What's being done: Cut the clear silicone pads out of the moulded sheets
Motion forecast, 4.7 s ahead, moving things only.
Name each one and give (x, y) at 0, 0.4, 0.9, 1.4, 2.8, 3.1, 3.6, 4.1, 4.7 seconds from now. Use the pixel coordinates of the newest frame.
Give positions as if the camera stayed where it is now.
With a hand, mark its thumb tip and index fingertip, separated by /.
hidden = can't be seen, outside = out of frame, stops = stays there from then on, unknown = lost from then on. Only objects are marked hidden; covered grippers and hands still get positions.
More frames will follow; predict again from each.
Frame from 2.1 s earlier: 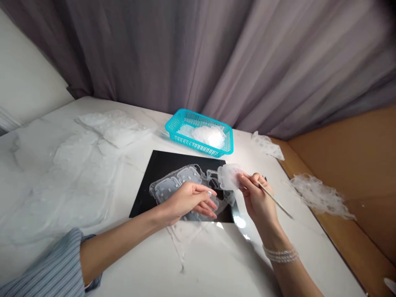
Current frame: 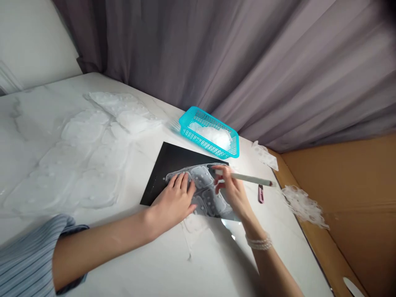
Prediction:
white-handled craft knife: (246, 177) (224, 182) (220, 194) (216, 203) (273, 200) (234, 190) (246, 192) (239, 196) (261, 210)
moulded clear silicone sheet: (201, 192) (196, 182) (195, 183) (196, 181) (209, 194) (205, 195) (204, 193) (212, 195) (215, 199)
clear silicone pad: (200, 176) (200, 176) (200, 176) (200, 176) (208, 183) (209, 188) (212, 184) (204, 176) (211, 182)
left hand: (194, 203)/(193, 181) (196, 203)/(193, 183) (195, 205)/(194, 184) (194, 204)/(193, 180) (210, 162)/(214, 179) (218, 182)/(213, 184) (219, 179)/(216, 185) (209, 168)/(209, 166) (212, 173)/(215, 168)
right hand: (224, 169)/(214, 168) (201, 177)/(194, 178) (199, 183)/(192, 185) (198, 185)/(191, 180) (239, 180)/(229, 178) (221, 172)/(230, 183) (225, 172)/(234, 183) (235, 171)/(241, 184) (230, 179)/(241, 191)

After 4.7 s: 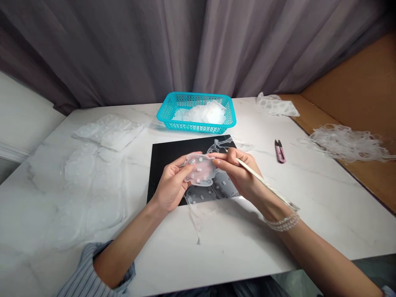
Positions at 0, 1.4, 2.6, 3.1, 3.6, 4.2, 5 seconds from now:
white-handled craft knife: (263, 181) (252, 151) (256, 145) (242, 181) (231, 178) (232, 194) (225, 205)
moulded clear silicone sheet: (207, 186) (207, 186) (201, 171) (197, 166) stops
clear silicone pad: (200, 169) (228, 120) hidden hidden hidden hidden hidden
left hand: (196, 160)/(200, 152) (175, 153)/(181, 145) (174, 161)/(176, 157) (203, 191)/(209, 187) (204, 192)/(209, 188) (197, 190)/(207, 188) (194, 192)/(205, 181)
right hand: (216, 159)/(236, 166) (240, 125)/(247, 137) (255, 134)/(256, 139) (211, 177)/(207, 175) (206, 177)/(202, 181) (208, 182)/(201, 183) (211, 183)/(201, 176)

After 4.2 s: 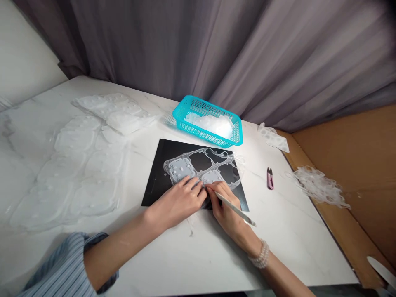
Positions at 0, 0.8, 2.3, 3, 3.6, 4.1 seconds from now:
white-handled craft knife: (233, 207) (223, 217) (249, 193) (273, 208) (266, 209) (252, 225)
moulded clear silicone sheet: (202, 171) (202, 172) (211, 175) (220, 176) stops
left hand: (198, 195)/(206, 196) (193, 196)/(204, 189) (219, 175)/(216, 184) (217, 174)/(222, 171) (213, 173)/(220, 168) (210, 168)/(214, 170)
right hand: (211, 191)/(204, 190) (214, 192)/(204, 183) (234, 172)/(246, 183) (234, 180)/(248, 188) (235, 178)/(250, 190) (226, 187)/(240, 202)

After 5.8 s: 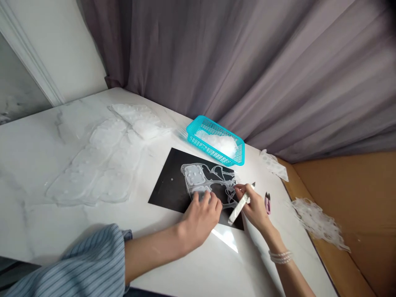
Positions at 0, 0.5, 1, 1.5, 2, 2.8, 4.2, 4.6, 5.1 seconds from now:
white-handled craft knife: (239, 206) (289, 227) (218, 193) (214, 198) (210, 213) (260, 175) (239, 189) (248, 190) (241, 184)
moulded clear silicone sheet: (209, 184) (200, 192) (198, 188) (199, 187) (201, 191) (203, 194) stops
clear silicone pad: (194, 175) (194, 175) (194, 175) (194, 175) (194, 175) (225, 176) (190, 176) (194, 180) (192, 178)
left hand: (216, 208)/(218, 198) (175, 221)/(183, 208) (181, 220)/(189, 199) (180, 219)/(189, 200) (179, 220)/(187, 200) (189, 221)/(186, 194) (201, 166)/(202, 164) (203, 170)/(206, 164) (195, 166)/(202, 160)
right hand: (238, 191)/(242, 195) (250, 202)/(235, 197) (192, 191)/(191, 194) (190, 192)/(190, 197) (191, 199)/(185, 199) (241, 166)/(239, 163) (220, 164)/(231, 172) (213, 170)/(227, 176) (209, 170)/(221, 175)

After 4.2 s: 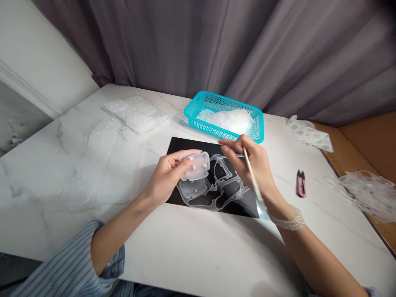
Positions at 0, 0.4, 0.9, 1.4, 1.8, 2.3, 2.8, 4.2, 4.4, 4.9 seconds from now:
white-handled craft knife: (253, 177) (266, 178) (254, 172) (257, 108) (249, 213) (249, 196) (235, 186) (196, 193) (185, 214) (252, 155)
moulded clear silicone sheet: (213, 183) (213, 183) (213, 183) (217, 183) (208, 186) (203, 180) (196, 178) (198, 180) stops
clear silicone pad: (192, 189) (192, 189) (192, 189) (202, 183) (197, 181) (191, 171) (186, 168) (186, 168) (186, 168) (205, 159)
left hand: (197, 156)/(202, 151) (200, 160)/(206, 151) (192, 156)/(201, 147) (195, 172)/(202, 168) (185, 175)/(187, 167) (180, 162)/(180, 164) (174, 202)/(178, 182) (170, 204)/(172, 185) (168, 203)/(171, 189) (168, 203)/(174, 182)
right hand: (223, 148)/(240, 156) (213, 158)/(234, 162) (209, 159)/(227, 161) (247, 106)/(256, 112) (218, 182)/(212, 176) (228, 171)/(224, 164) (199, 167)/(195, 158) (172, 185)/(169, 187) (172, 190)/(167, 184) (220, 152)/(215, 152)

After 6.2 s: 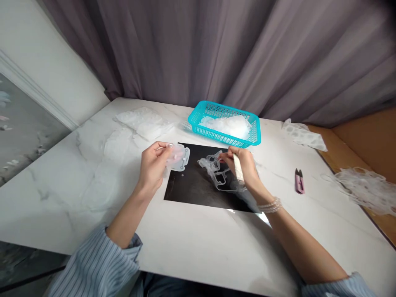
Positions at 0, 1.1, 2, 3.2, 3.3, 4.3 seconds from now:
white-handled craft knife: (238, 168) (251, 171) (251, 113) outside outside outside
moulded clear silicone sheet: (220, 172) (227, 176) (227, 176) outside outside hidden
clear silicone pad: (176, 157) (194, 164) (229, 122) hidden hidden hidden
left hand: (178, 144)/(174, 148) (191, 152)/(192, 149) (180, 148)/(187, 143) unknown
right hand: (222, 154)/(233, 160) (209, 159)/(228, 160) (240, 115)/(250, 118) outside outside unknown

